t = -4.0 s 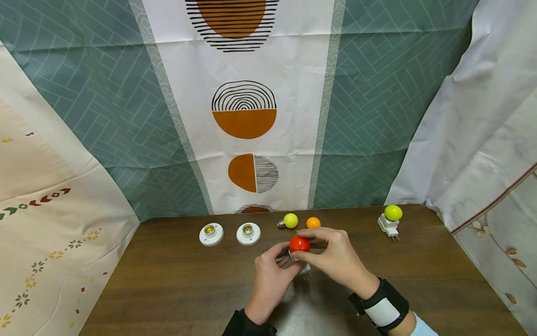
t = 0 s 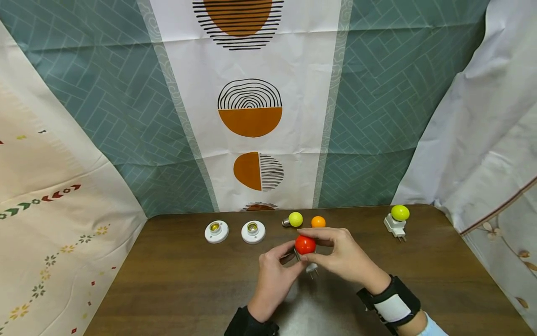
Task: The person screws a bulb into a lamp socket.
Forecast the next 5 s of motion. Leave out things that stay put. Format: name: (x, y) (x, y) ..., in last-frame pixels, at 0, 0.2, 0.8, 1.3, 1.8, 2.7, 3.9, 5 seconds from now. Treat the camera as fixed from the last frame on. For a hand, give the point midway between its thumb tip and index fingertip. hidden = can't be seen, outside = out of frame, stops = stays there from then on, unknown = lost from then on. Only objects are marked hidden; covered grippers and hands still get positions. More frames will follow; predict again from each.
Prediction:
red light bulb: (305, 245) (305, 245) (305, 244) (305, 244) (303, 244) (304, 246) (356, 218) (367, 217)
white plug-in lamp socket: (307, 263) (307, 263) (307, 262) (307, 264) (304, 261) (304, 262) (352, 232) (365, 231)
left hand: (303, 250) (303, 250) (302, 251) (303, 251) (301, 251) (302, 253) (272, 244) (275, 253)
right hand: (299, 247) (299, 248) (298, 246) (299, 246) (302, 246) (301, 254) (353, 223) (366, 223)

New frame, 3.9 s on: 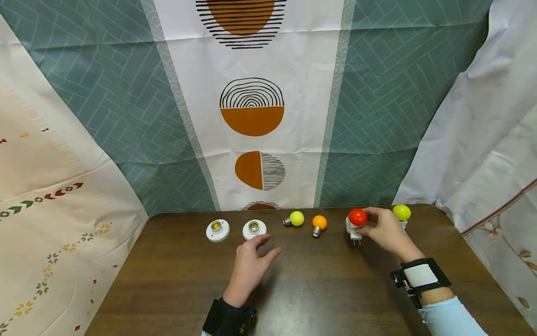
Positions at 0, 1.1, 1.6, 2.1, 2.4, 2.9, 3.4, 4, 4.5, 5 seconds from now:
red light bulb: (357, 217) (368, 217) stops
white plug-in lamp socket: (354, 231) (367, 230) (367, 228) stops
left hand: (273, 243) (277, 252) (276, 254) (275, 253) (272, 249) (271, 245) (259, 229) (253, 227) (254, 231) (257, 238)
right hand: (354, 223) (367, 222) (370, 222) (372, 216) (373, 211) (343, 211) (325, 227) (323, 230) unknown

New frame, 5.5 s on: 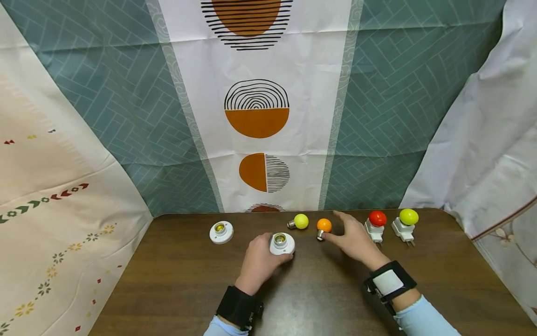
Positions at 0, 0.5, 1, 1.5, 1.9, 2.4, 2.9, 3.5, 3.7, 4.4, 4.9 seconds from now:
round white lamp socket: (282, 245) (293, 249) (292, 250) (290, 249) (290, 250) (292, 249) (295, 252) (297, 253) stops
orange light bulb: (324, 227) (324, 227) (323, 226) (323, 229) (328, 235) (331, 228) (320, 228) (304, 239) stops
left hand: (280, 246) (291, 249) (291, 252) (290, 251) (290, 252) (291, 249) (295, 252) (299, 252) stops
right hand: (327, 223) (323, 218) (318, 221) (319, 227) (322, 233) (325, 228) (314, 230) (299, 240) (297, 243) stops

